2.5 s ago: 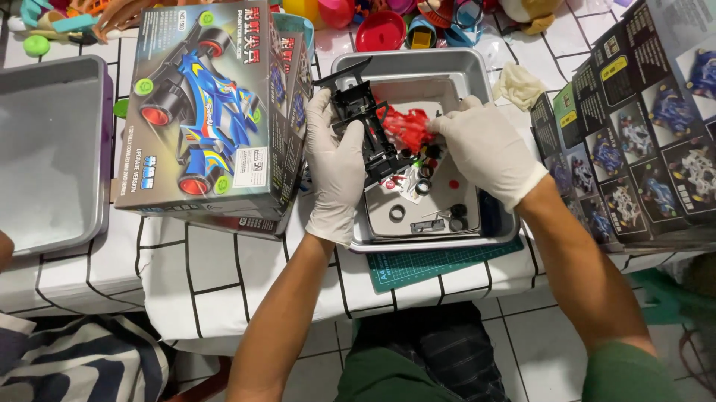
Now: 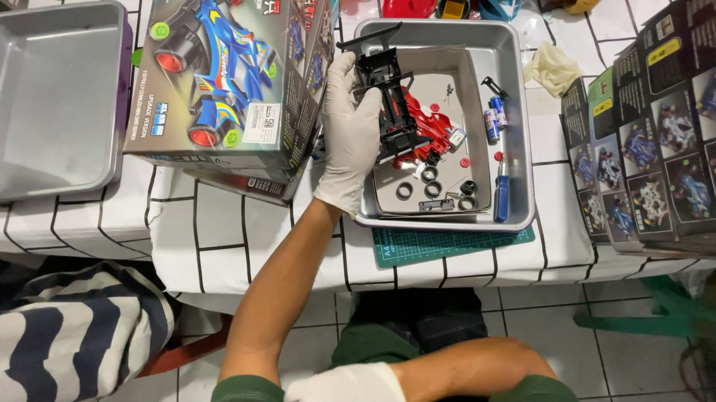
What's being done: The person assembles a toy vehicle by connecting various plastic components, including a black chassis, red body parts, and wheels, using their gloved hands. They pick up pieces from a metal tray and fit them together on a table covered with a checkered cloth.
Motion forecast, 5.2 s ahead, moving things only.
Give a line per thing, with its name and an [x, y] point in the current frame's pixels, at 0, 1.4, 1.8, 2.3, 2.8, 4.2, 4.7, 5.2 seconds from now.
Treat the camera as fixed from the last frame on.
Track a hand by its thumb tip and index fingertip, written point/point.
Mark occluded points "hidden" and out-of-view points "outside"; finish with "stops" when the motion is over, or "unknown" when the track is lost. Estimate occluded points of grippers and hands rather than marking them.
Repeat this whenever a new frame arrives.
black toy car chassis: [388, 98] [387, 98] [392, 110] [399, 117] [411, 112] hidden [414, 150] [415, 152]
left hand: [372, 92]/[355, 54] [371, 92]/[358, 56] [372, 98]/[363, 64] [380, 98]/[362, 52] [396, 92]/[386, 60] unknown
right hand: [322, 394]/[324, 398] [456, 195]/[457, 194] [456, 202]/[454, 197] [463, 193]/[460, 205] [446, 171]/[430, 156] [460, 119]/[459, 112] [444, 114]/[429, 115] [438, 116]/[429, 116]

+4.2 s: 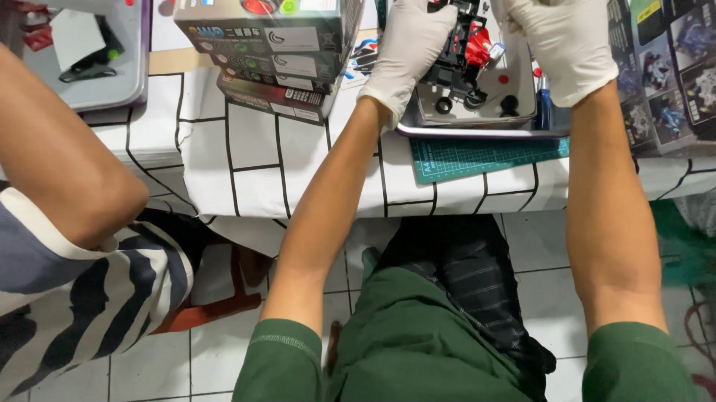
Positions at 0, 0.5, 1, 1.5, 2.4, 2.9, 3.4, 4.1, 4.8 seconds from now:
black toy car chassis: hidden [465, 32] [465, 38] [468, 31] [463, 28] [463, 30] [463, 27] [459, 27] [457, 18]
right hand: [510, 3]/outside outside outside outside outside outside outside outside outside

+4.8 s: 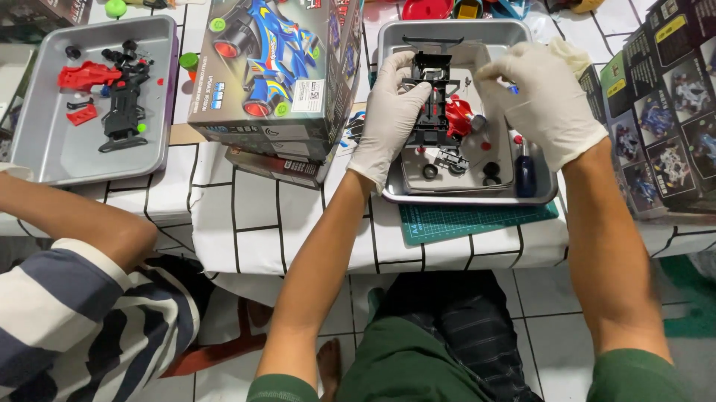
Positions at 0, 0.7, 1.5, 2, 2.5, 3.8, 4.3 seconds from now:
black toy car chassis: [432, 98] [429, 94] [404, 73] [397, 72] [399, 68] [437, 103] [443, 131]
red toy car body shell: [458, 116] [458, 116] [450, 93] [475, 62] [463, 73] [465, 57] [465, 57]
small silver and blue motor: [479, 123] [479, 123] [479, 123] [479, 123] [479, 123] [479, 123] [519, 115]
left hand: [426, 87]/[418, 55] [424, 86]/[412, 50] [394, 72]/[366, 39] [390, 71]/[359, 34] [391, 72]/[361, 34] [427, 98]/[417, 49] [441, 111]/[438, 83]
right hand: [485, 86]/[478, 81] [492, 99]/[493, 79] [468, 118]/[467, 113] [490, 69]/[495, 75] [488, 68]/[486, 60] [478, 168]/[483, 160] [497, 127]/[501, 121]

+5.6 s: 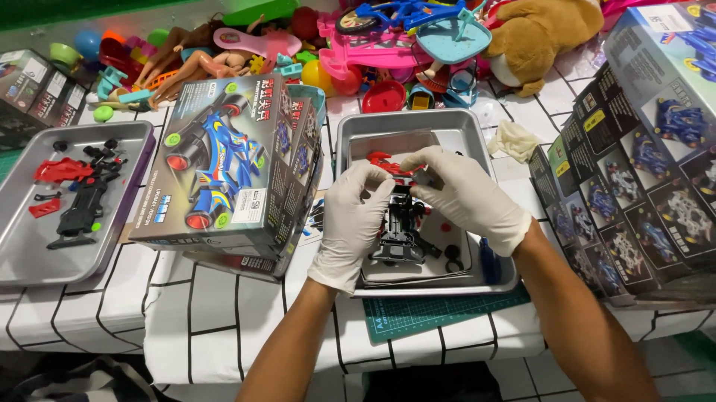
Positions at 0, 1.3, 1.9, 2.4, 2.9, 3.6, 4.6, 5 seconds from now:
black toy car chassis: [399, 226] [399, 226] [399, 226] [399, 226] [399, 226] [399, 226] [399, 226] [385, 204]
small silver and blue motor: [403, 181] [398, 181] [397, 183] [416, 162] [398, 186] [406, 185] [412, 177] [415, 167]
left hand: [394, 180]/[389, 182] [389, 180]/[387, 190] [385, 180]/[385, 188] [392, 175]/[389, 169] [392, 171]/[411, 169] [406, 179]/[422, 173] [383, 195]/[377, 193] [380, 172]/[379, 172]
right hand: [410, 186]/[400, 162] [402, 186]/[397, 173] [396, 185]/[395, 174] [411, 169]/[411, 152] [394, 193]/[392, 172] [400, 189]/[398, 174] [412, 189]/[415, 176] [410, 179]/[413, 157]

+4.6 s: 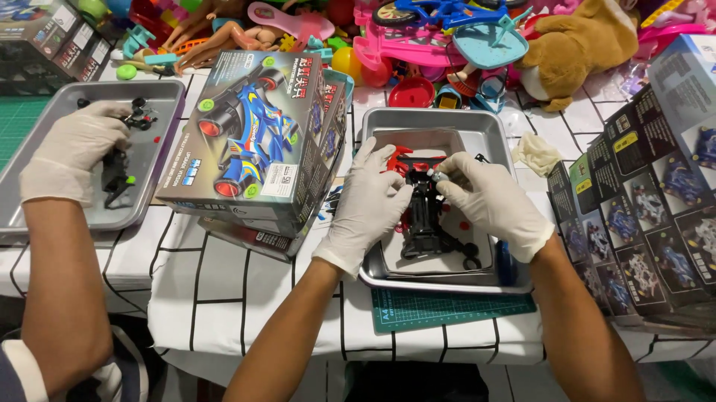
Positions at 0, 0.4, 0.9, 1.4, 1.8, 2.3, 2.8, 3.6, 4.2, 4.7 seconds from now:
black toy car chassis: [423, 212] [416, 198] [419, 210] [421, 209] [419, 210] [420, 210] [414, 212] [421, 203] [419, 207] [414, 207]
left hand: [408, 190]/[401, 188] [410, 167]/[409, 167] [416, 180]/[416, 169] [412, 177]/[414, 163] [417, 175]/[418, 158] [419, 172]/[421, 162] [416, 175]/[418, 166] [419, 171]/[419, 159] [427, 172]/[423, 148] [433, 177]/[431, 162]
right hand: [439, 188]/[442, 175] [442, 177]/[447, 156] [433, 186]/[435, 162] [427, 188]/[432, 173] [430, 181]/[431, 166] [429, 176]/[429, 165] [426, 180]/[431, 172] [430, 176]/[436, 153] [431, 177]/[436, 160] [428, 182]/[433, 170]

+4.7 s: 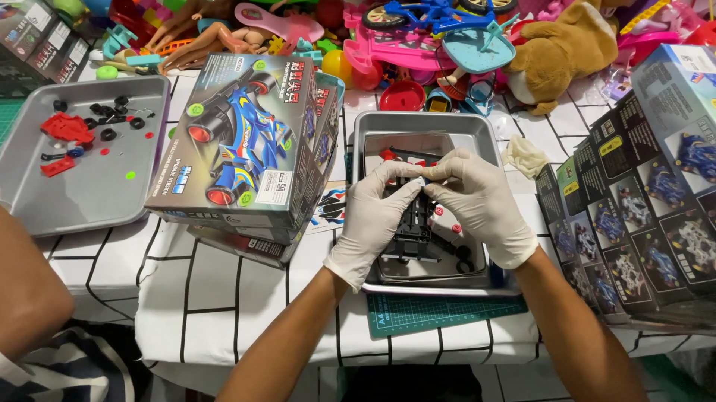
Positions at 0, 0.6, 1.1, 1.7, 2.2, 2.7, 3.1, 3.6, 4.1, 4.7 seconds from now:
black toy car chassis: [413, 214] [417, 211] [420, 207] [421, 208] [424, 202] [418, 204] [386, 181] [384, 179] [383, 180] [374, 175]
small silver and blue motor: [420, 181] [423, 179] [424, 175] [426, 177] [425, 177] [421, 178] [383, 155] [383, 156] [380, 155] [368, 150]
left hand: [427, 182]/[425, 167] [419, 186]/[419, 160] [417, 175]/[418, 157] [421, 179]/[420, 157] [401, 177]/[381, 130] [404, 175]/[395, 146] [372, 166]/[355, 142] [372, 165]/[355, 144] [362, 165]/[355, 146] [356, 161]/[337, 140]
right hand: [422, 186]/[426, 174] [429, 179]/[448, 166] [432, 182]/[439, 163] [433, 183]/[440, 165] [437, 181]/[449, 165] [433, 179]/[444, 162] [451, 200]/[457, 193] [450, 198]/[450, 199] [447, 206]/[450, 201] [445, 199]/[451, 190]

